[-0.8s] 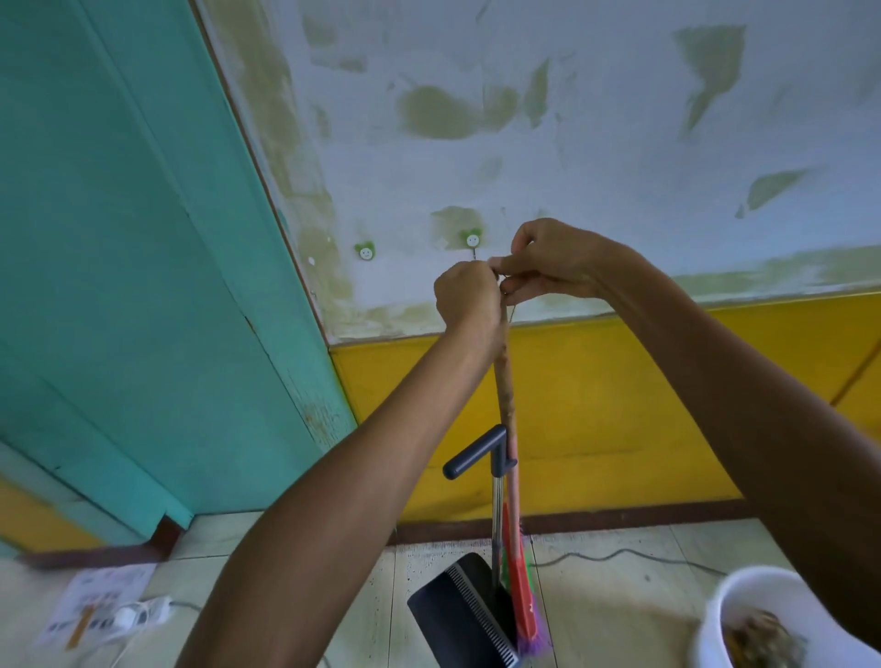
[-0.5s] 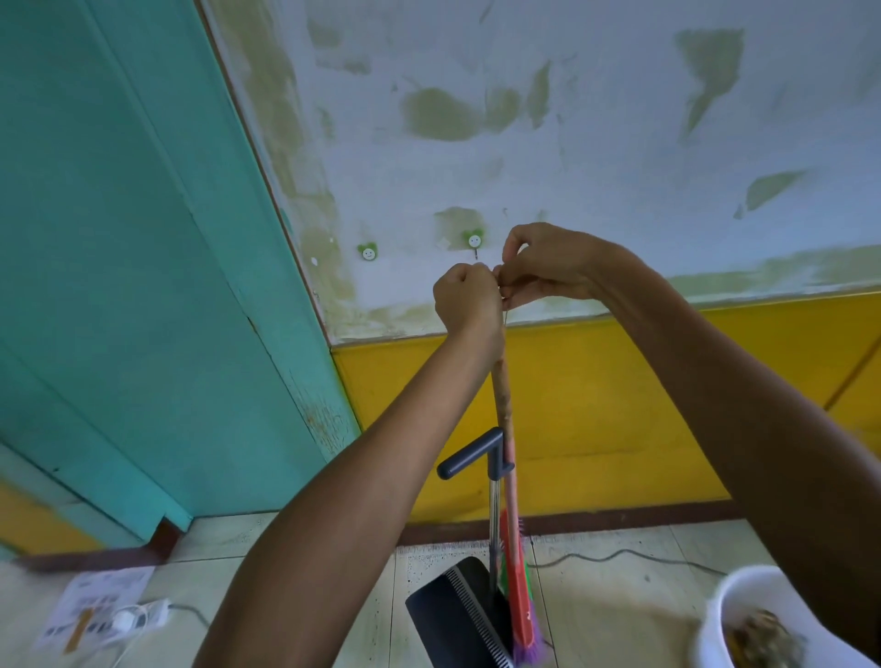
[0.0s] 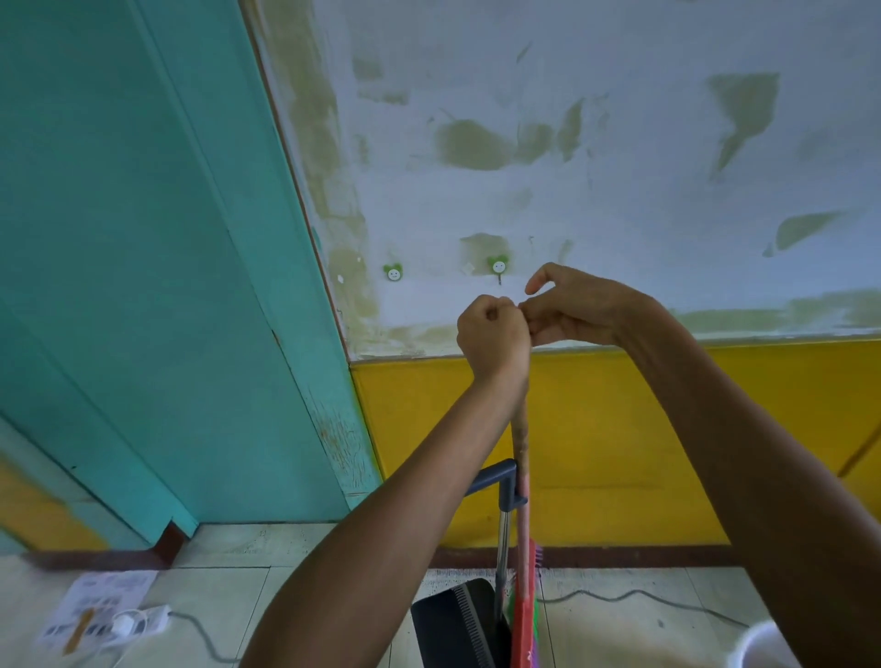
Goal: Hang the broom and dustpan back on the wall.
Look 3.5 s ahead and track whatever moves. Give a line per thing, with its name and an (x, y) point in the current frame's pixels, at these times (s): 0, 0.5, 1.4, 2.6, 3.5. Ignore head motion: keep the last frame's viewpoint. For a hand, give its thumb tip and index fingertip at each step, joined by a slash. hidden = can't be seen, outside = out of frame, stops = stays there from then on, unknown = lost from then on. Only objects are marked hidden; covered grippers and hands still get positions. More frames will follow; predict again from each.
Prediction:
red broom with clipped-on dark dustpan: (520, 507) (523, 480) (519, 429) (509, 392) (507, 410)
left hand: (500, 318)/(505, 325) (497, 323)/(513, 322) (504, 266)/(519, 270) (495, 288)/(504, 293) (486, 292)/(495, 292)
right hand: (520, 318)/(522, 295) (512, 299)/(508, 296) (510, 283)/(499, 302) (507, 305)/(508, 317) (513, 307)/(507, 312)

